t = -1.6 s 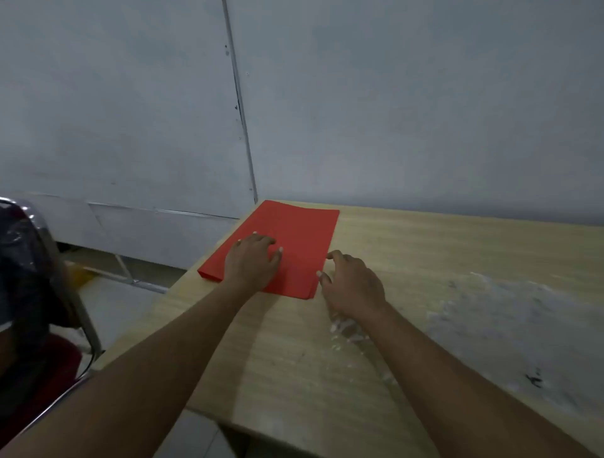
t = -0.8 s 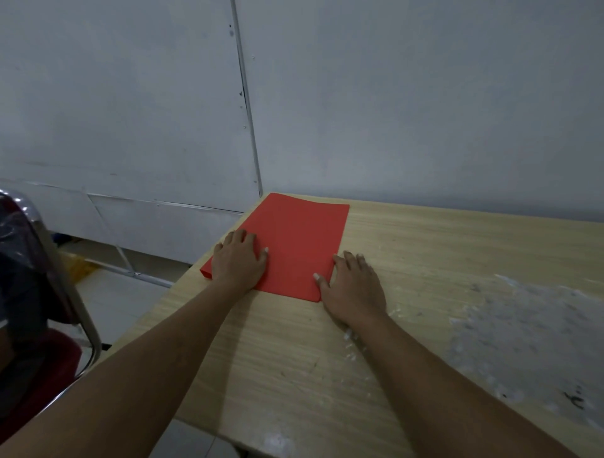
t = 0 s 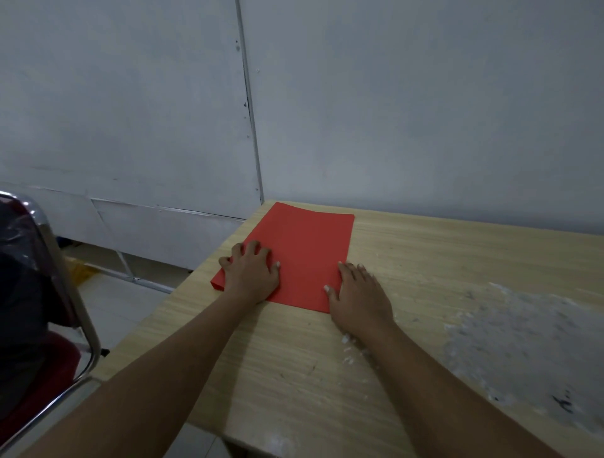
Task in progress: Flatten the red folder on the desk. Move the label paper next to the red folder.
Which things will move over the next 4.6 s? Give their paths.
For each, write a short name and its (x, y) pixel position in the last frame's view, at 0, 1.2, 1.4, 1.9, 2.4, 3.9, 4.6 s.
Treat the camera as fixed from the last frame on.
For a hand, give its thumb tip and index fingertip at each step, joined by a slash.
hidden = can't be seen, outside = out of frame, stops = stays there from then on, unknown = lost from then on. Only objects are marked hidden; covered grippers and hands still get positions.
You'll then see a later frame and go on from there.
red folder: (293, 250) (402, 282) (402, 281) (398, 279) (395, 278) (375, 276) (375, 276)
left hand: (277, 264)/(267, 254) (407, 307)/(382, 290) (407, 307)/(384, 288) (408, 307)/(383, 280) (407, 313)/(383, 282) outside outside
right hand: (328, 284)/(342, 261) (493, 340)/(485, 308) (494, 339)/(488, 309) (490, 337)/(485, 309) (490, 337)/(485, 309) outside outside

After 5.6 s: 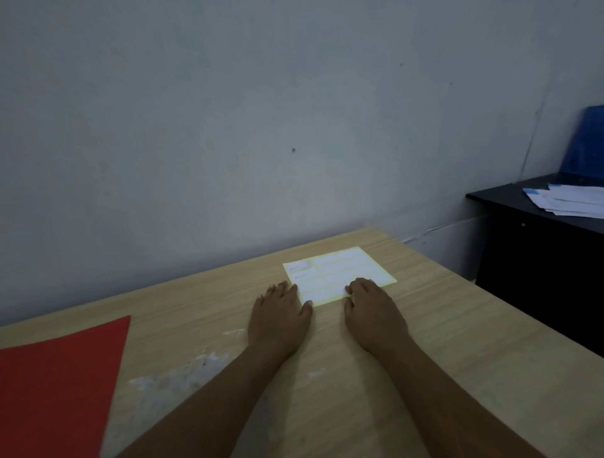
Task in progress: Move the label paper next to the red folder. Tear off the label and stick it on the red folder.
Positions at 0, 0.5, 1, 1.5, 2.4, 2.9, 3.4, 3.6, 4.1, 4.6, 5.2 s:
yellow sheet of white labels: (338, 275) (309, 318) (264, 361) (229, 382) (231, 375) (241, 371) (249, 366) (252, 366) (255, 364) (265, 358) (286, 364)
small white written label: (304, 275) (262, 325) (194, 389) (132, 428) (123, 432) (134, 414) (138, 410) (138, 410) (139, 409) (148, 393) outside
left hand: (308, 300)/(293, 282) (263, 368)/(247, 332) (200, 442)/(182, 391) outside/(123, 428) outside/(116, 451) (144, 449)/(125, 383) (144, 453)/(130, 389) (144, 454)/(132, 389) (144, 455)/(129, 388) (141, 455)/(127, 388) outside
right hand: (349, 299)/(348, 291) (314, 365)/(313, 337) (263, 434)/(264, 393) outside/(209, 440) outside/(206, 444) (157, 410)/(174, 382) (160, 393)/(181, 381) (167, 390)/(177, 391) (179, 383)/(176, 392) (182, 373)/(186, 384) (39, 364)/(39, 370)

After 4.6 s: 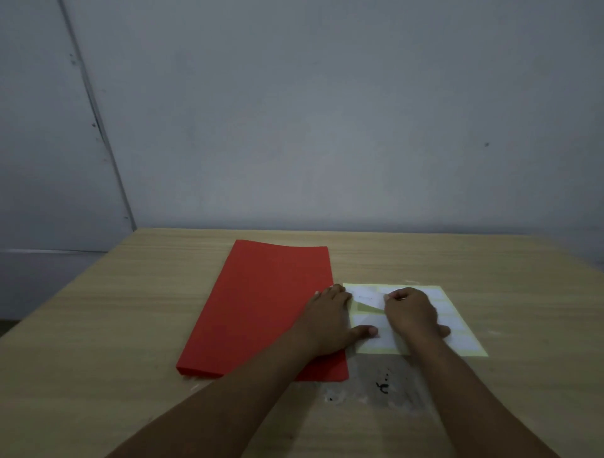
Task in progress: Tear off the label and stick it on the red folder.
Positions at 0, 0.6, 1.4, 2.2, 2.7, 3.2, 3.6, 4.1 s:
small white written label: (371, 297) (289, 261) (250, 254) (248, 256) stops
left hand: (376, 329)/(349, 291) (275, 254)/(270, 251) (238, 246)/(235, 240) (240, 253)/(235, 243) (238, 253)/(240, 252) stops
right hand: (391, 294)/(391, 303) (305, 257)/(305, 261) (263, 250)/(263, 252) (261, 253)/(261, 253) (259, 255)/(260, 255) (262, 258)/(253, 257) (251, 256)/(254, 256) (259, 260)/(257, 256)

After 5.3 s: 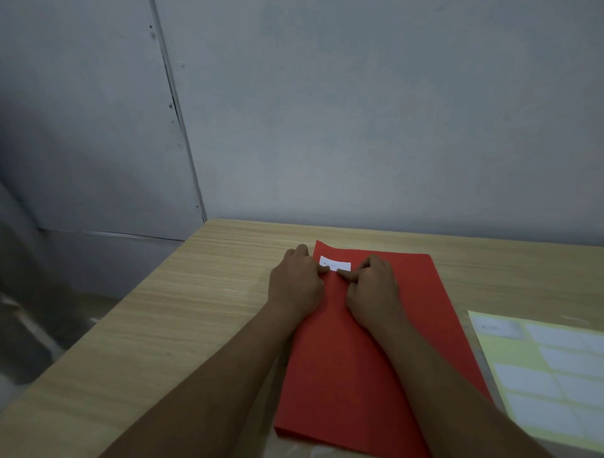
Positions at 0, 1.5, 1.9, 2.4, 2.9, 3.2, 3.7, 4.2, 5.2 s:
red folder: (374, 331) (374, 331) (374, 331) (374, 331) (374, 331) (372, 330) (374, 329) (373, 325) (263, 289)
small white written label: (335, 264) (335, 264) (335, 264) (335, 264) (335, 264) (338, 264) (338, 268) (334, 267) (238, 242)
left hand: (314, 269)/(324, 263) (312, 266)/(321, 252) (324, 265)/(321, 265) (324, 267)/(332, 263) (316, 278)/(315, 273) (328, 301)/(317, 284) (338, 340)/(320, 304) (331, 340)/(314, 305) (217, 296)/(208, 272)
right hand: (358, 282)/(342, 266) (357, 281)/(351, 259) (357, 281)/(345, 267) (357, 283)/(342, 267) (384, 299)/(394, 293) (390, 327)/(415, 311) (394, 358)/(418, 325) (388, 354)/(411, 322) (257, 309)/(284, 285)

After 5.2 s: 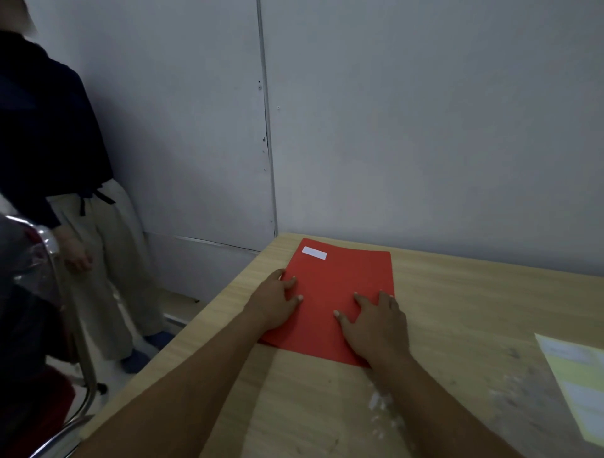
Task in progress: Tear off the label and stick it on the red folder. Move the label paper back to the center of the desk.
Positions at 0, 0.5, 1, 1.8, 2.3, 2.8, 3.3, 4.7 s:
red folder: (336, 295) (319, 283) (318, 282) (312, 283) stops
yellow sheet of white labels: (585, 387) (585, 387) (585, 387) (585, 387) (585, 387) outside outside outside
small white written label: (314, 253) (300, 246) (300, 245) (300, 245) (300, 245) (300, 245) (300, 245) hidden
left hand: (301, 295)/(291, 275) (284, 284)/(277, 266) (284, 281)/(277, 265) (325, 287)/(324, 283) (540, 379)/(527, 359) outside/(591, 371) outside outside
right hand: (337, 308)/(356, 292) (316, 294)/(337, 281) (316, 293)/(337, 280) (358, 300)/(359, 294) (576, 377)/(577, 356) outside outside outside

